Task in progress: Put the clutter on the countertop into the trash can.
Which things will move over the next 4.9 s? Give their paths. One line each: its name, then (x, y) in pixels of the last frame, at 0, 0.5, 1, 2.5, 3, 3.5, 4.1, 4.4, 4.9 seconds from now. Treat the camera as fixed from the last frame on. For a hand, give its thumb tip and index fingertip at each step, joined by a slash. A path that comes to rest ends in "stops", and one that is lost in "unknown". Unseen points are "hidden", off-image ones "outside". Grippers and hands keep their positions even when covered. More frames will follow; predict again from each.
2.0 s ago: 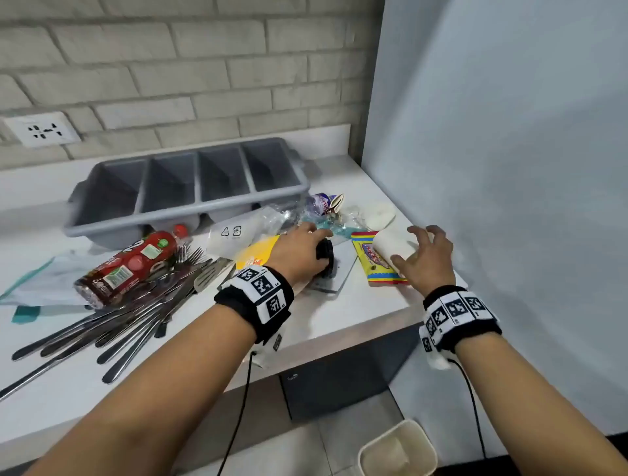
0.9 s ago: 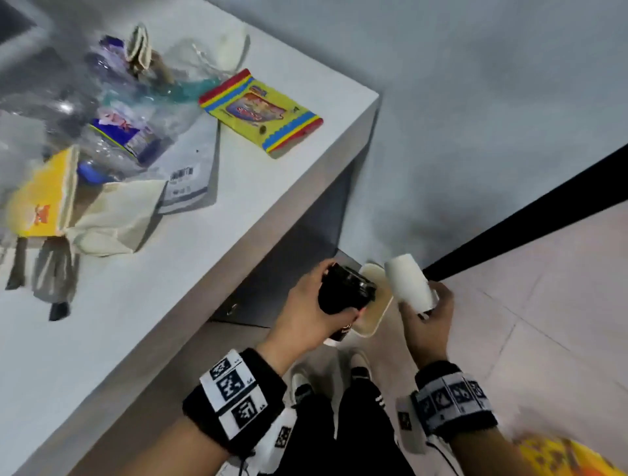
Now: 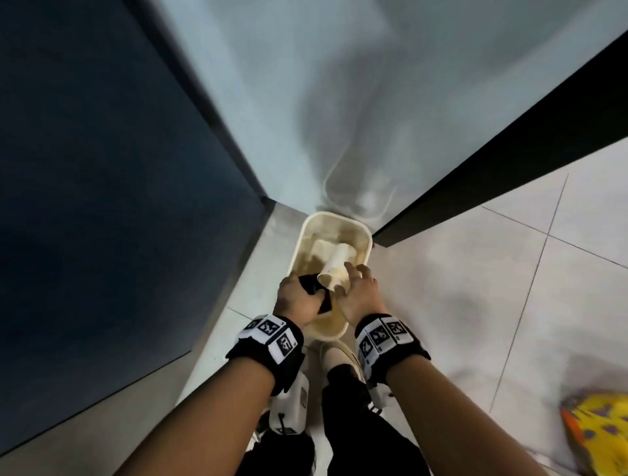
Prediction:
black cup: (316, 292) (303, 294) (303, 294) (303, 294) hidden hidden hidden hidden hidden
white paper cup: (337, 266) (322, 274) (322, 274) (322, 274) hidden hidden hidden hidden hidden
clear bottle with blue label: hidden hidden hidden hidden (265, 321) (313, 276) (307, 294) stops
yellow striped packet: hidden hidden hidden hidden (357, 335) (341, 285) (322, 305) stops
left hand: (325, 291)/(303, 275) (223, 327)/(233, 275) unknown
right hand: (339, 285)/(347, 261) (344, 329)/(327, 298) unknown

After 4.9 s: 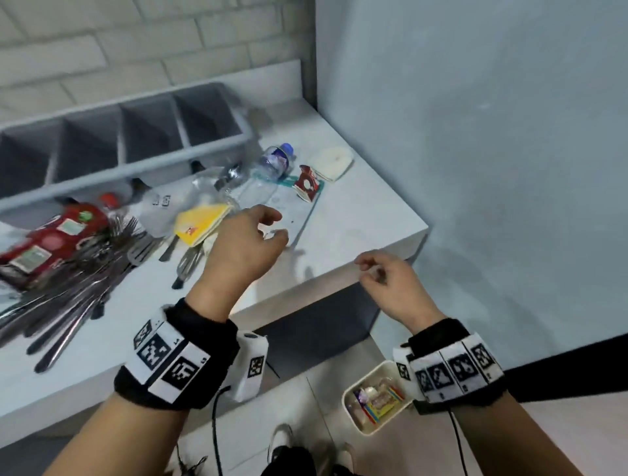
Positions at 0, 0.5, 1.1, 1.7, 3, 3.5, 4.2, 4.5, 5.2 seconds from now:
clear bottle with blue cap: (267, 169) (266, 165) (275, 168) (387, 316) (380, 391) stops
crushed red paper cup: (307, 183) (305, 182) (314, 169) (453, 336) (388, 402) hidden hidden hidden hidden
flattened yellow paper cup: (200, 223) (200, 223) (200, 223) (200, 223) (200, 223) (200, 223) (214, 215) (218, 214) (210, 189)
white and teal pouch: (289, 206) (289, 206) (289, 206) (289, 206) (289, 206) (289, 206) (273, 208) (269, 204) (314, 191)
left hand: (280, 224)/(277, 209) (254, 188)/(239, 162) (257, 183)/(244, 152) (363, 337)/(361, 297) (371, 389)/(372, 381) (383, 327)/(387, 320) (209, 240)/(206, 217) (209, 239)/(203, 213) (186, 189)/(186, 178)
right hand: (358, 271)/(349, 260) (301, 186)/(296, 163) (311, 189)/(314, 183) (430, 352)/(440, 348) (388, 411)/(390, 405) (400, 345)/(396, 335) (290, 231)/(305, 215) (273, 227)/(304, 215) (340, 219)/(342, 207)

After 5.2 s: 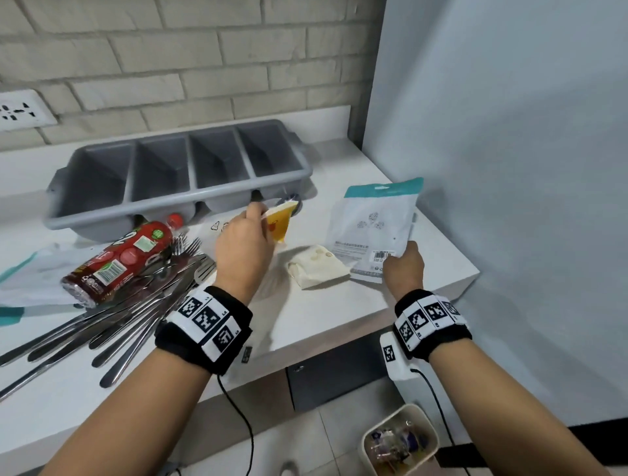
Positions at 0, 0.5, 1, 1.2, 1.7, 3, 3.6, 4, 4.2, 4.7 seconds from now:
flattened yellow paper cup: (280, 220) (418, 329) (395, 413) (392, 416) (396, 419) hidden hidden hidden hidden hidden
white and teal pouch: (376, 230) (496, 310) (443, 448) (428, 447) (428, 444) (400, 439) stops
stained flattened paper cup: (316, 267) (316, 267) (316, 267) (316, 267) (316, 267) (316, 267) (327, 266) (333, 266) (333, 257) (338, 239)
flattened white paper cup: (380, 201) (380, 201) (380, 201) (380, 201) (380, 201) (380, 201) (380, 201) (380, 200) (373, 203) (379, 221)
left hand: (270, 221)/(269, 210) (405, 334)/(408, 321) (390, 415)/(399, 399) (392, 422)/(398, 408) (394, 432)/(400, 423) (437, 399)/(439, 391) (367, 261)/(361, 246) (331, 273)/(325, 237) (332, 264)/(324, 232) (336, 235)/(325, 226)
right hand: (401, 259)/(401, 247) (505, 371)/(508, 360) outside/(473, 462) (430, 468)/(445, 451) (400, 452)/(423, 449) (443, 431)/(436, 420) (420, 282)/(409, 274) (390, 212)/(390, 201) (385, 202)/(385, 186) (372, 220)/(398, 201)

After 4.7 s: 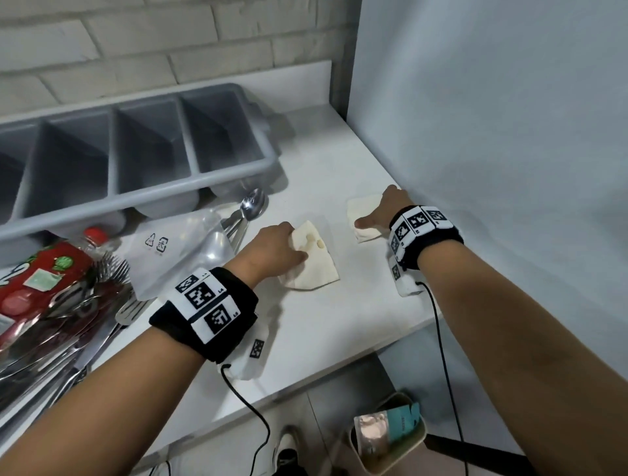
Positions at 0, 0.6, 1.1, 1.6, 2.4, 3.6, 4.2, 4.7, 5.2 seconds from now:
stained flattened paper cup: (310, 258) (441, 393) (407, 435) (384, 434) (379, 452) hidden hidden hidden hidden
flattened white paper cup: (366, 216) (523, 411) outside (409, 447) (394, 457) hidden hidden hidden hidden
red drink bottle: (39, 287) (39, 287) (39, 287) (39, 287) (39, 287) (39, 287) (65, 266) (57, 270) (150, 285)
translucent plastic bag: (175, 250) (175, 250) (175, 250) (175, 250) (175, 250) (175, 250) (175, 250) (163, 244) (250, 234)
left hand: (307, 252)/(295, 236) (433, 399)/(441, 381) (400, 436)/(410, 423) (375, 436)/(386, 430) (374, 445)/(380, 436) (211, 340)/(217, 326) (48, 336)/(22, 274) (32, 321)/(10, 266) (130, 355)/(116, 267)
right hand: (357, 222)/(389, 194) (514, 410)/(520, 386) outside/(455, 472) (393, 456)/(410, 446) (390, 463)/(401, 447) (282, 336)/(272, 315) (201, 289)/(159, 222) (182, 265)/(163, 254) (272, 251)/(280, 238)

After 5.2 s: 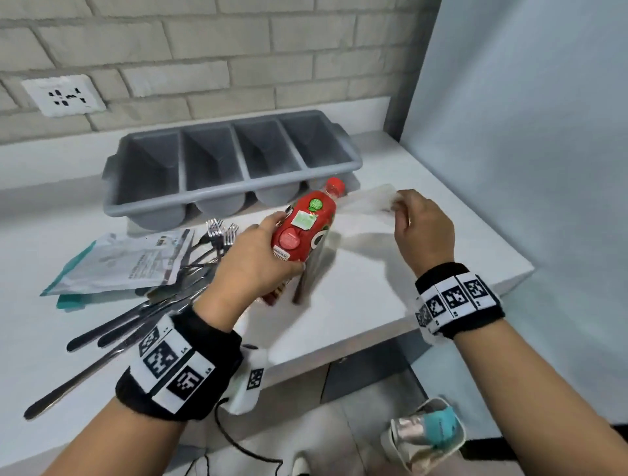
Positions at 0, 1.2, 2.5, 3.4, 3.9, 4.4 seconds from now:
red drink bottle: (302, 230) (432, 421) (435, 432) (425, 436) stops
translucent plastic bag: (367, 201) (476, 444) (450, 447) hidden hidden hidden
left hand: (304, 267)/(290, 211) (435, 439)/(429, 414) (435, 436)/(428, 415) (472, 327)/(461, 317) unknown
right hand: (398, 204)/(395, 201) (482, 458)/(490, 446) (446, 458)/(449, 459) (457, 440)/(455, 434) unknown

